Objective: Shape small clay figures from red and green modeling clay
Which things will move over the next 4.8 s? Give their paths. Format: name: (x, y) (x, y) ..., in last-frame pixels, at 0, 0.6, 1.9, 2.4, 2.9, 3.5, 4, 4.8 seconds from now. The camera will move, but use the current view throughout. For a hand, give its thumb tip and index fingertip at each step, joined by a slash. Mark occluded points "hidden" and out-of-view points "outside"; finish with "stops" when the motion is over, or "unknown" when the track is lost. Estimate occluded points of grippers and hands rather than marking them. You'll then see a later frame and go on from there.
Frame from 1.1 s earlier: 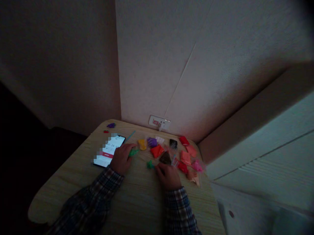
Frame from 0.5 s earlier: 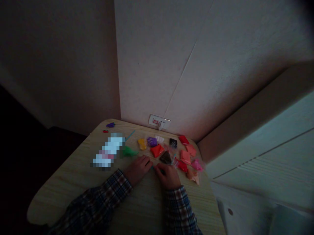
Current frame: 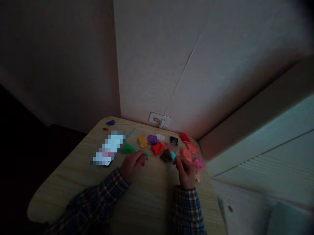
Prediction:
small green clay ball: (147, 155) (148, 160) hidden hidden hidden (153, 151) (151, 157) (150, 156)
teal plastic clay knife: (173, 155) (155, 162) stops
left hand: (145, 156)/(147, 160) (148, 160)/(152, 148) (138, 145)/(153, 136) (135, 143)/(152, 134) (161, 158)/(173, 156) (153, 151)/(158, 140) (149, 156)/(153, 154) (151, 158)/(154, 156)
right hand: (174, 159)/(171, 166) (151, 165)/(151, 151) unknown

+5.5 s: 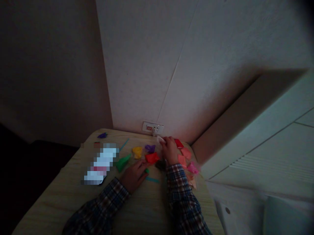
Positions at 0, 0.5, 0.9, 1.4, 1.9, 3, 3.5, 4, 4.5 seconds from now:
clear bag of white clay: (160, 140) (151, 156) (149, 158) (149, 159) (148, 159) (146, 158) (150, 154) stops
left hand: (146, 173)/(152, 165) (145, 164)/(144, 157) (146, 168)/(144, 163) (144, 166)/(143, 162) (144, 165)/(142, 162) (143, 162)/(139, 162) (143, 164)/(143, 161) (143, 165)/(143, 166) (140, 161)/(139, 163)
right hand: (161, 141)/(160, 141) (153, 155)/(155, 154) (155, 155)/(157, 153) (153, 155)/(156, 154) (153, 155)/(156, 154) (151, 157)/(154, 157) (145, 163)/(144, 166) (146, 163)/(144, 170) (141, 166)/(139, 171)

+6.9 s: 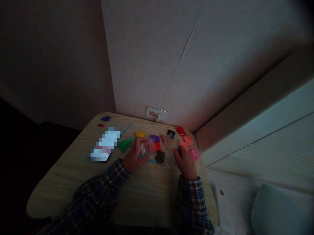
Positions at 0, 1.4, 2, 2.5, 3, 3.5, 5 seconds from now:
thin teal sculpting tool: (177, 147) (156, 150) (155, 152) (151, 156) (151, 160) (165, 153) (152, 156)
left hand: (146, 155)/(146, 142) (149, 152)/(152, 140) (150, 154)/(151, 141) (148, 155)/(150, 143) (145, 157)/(149, 143) (141, 150)/(143, 137) (148, 148)/(150, 139)
right hand: (176, 151)/(174, 152) (162, 153)/(158, 157) (161, 154)/(159, 160) (155, 157)/(155, 166) (153, 162)/(151, 170) (166, 156)/(164, 165) (153, 160)/(153, 166)

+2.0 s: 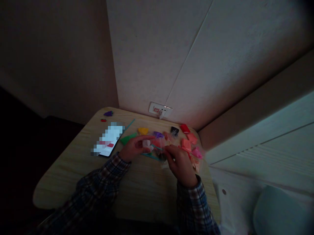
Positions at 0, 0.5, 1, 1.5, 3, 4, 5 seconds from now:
clear bag of white clay: (150, 144) (151, 147) (151, 148) (148, 142) (150, 145) (149, 144) (146, 139)
thin teal sculpting tool: (158, 149) (155, 152) (154, 157) (169, 151) (155, 153) (151, 153) (156, 146)
left hand: (153, 151)/(154, 138) (152, 152)/(153, 140) (149, 154)/(152, 139) (144, 147)/(146, 134) (151, 145)/(154, 136) (145, 142)/(149, 134) (146, 138)/(146, 129)
right hand: (164, 151)/(162, 157) (159, 155)/(158, 163) (156, 160)/(154, 167) (170, 154)/(168, 163) (157, 157)/(156, 163) (151, 160)/(152, 166) (158, 148)/(156, 155)

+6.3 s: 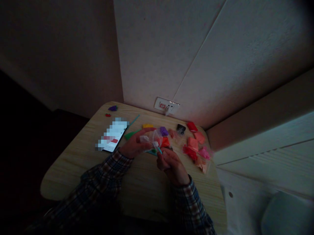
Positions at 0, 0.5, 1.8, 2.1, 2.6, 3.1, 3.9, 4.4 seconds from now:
clear bag of white clay: (150, 139) (152, 140) (153, 144) (152, 142) (142, 131) (148, 136) (144, 137) hidden
thin teal sculpting tool: (159, 150) (175, 151) (158, 152) (158, 149) (174, 146) (174, 150) (160, 166) (168, 165)
small white clay piece: (156, 145) (167, 144) (153, 149) (158, 145) (170, 139) (168, 145) (157, 167) (157, 166)
left hand: (152, 147)/(155, 130) (153, 148)/(155, 137) (153, 139)/(152, 145) (152, 138)/(151, 145) (137, 125)/(140, 135) (147, 131)/(146, 136) (154, 149)/(158, 147) (156, 150)/(158, 147)
right hand: (164, 151)/(162, 160) (175, 151)/(168, 157) (159, 153)/(157, 159) (160, 152)/(158, 158) (174, 148)/(171, 152) (176, 150)/(170, 157) (162, 165)/(161, 166) (162, 154)/(163, 154)

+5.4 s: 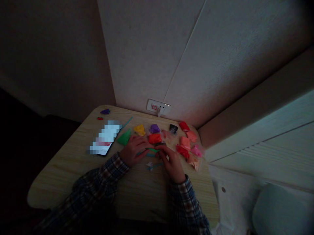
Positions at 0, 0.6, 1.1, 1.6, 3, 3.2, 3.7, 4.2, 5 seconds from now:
small green clay ball: (153, 150) (144, 146) hidden hidden hidden (146, 148) (148, 147) (147, 147) (150, 152)
small white clay piece: (150, 166) (150, 166) (150, 166) hidden (168, 146) (156, 146) (153, 147) (150, 149) (150, 150)
left hand: (149, 150)/(153, 148) (147, 147)/(147, 146) (147, 147)/(156, 143) (146, 143)/(148, 141) (147, 149)/(151, 146) (146, 148)/(151, 144) (147, 147)/(150, 141) (153, 152)/(151, 145) (151, 148)/(154, 152)
right hand: (159, 152)/(154, 150) (166, 146)/(166, 150) (152, 165)/(149, 158) (150, 162)/(152, 162) (169, 142)/(160, 142) (158, 148)/(154, 142) (151, 152)/(150, 152) (152, 144)/(156, 141) (149, 155)/(147, 145)

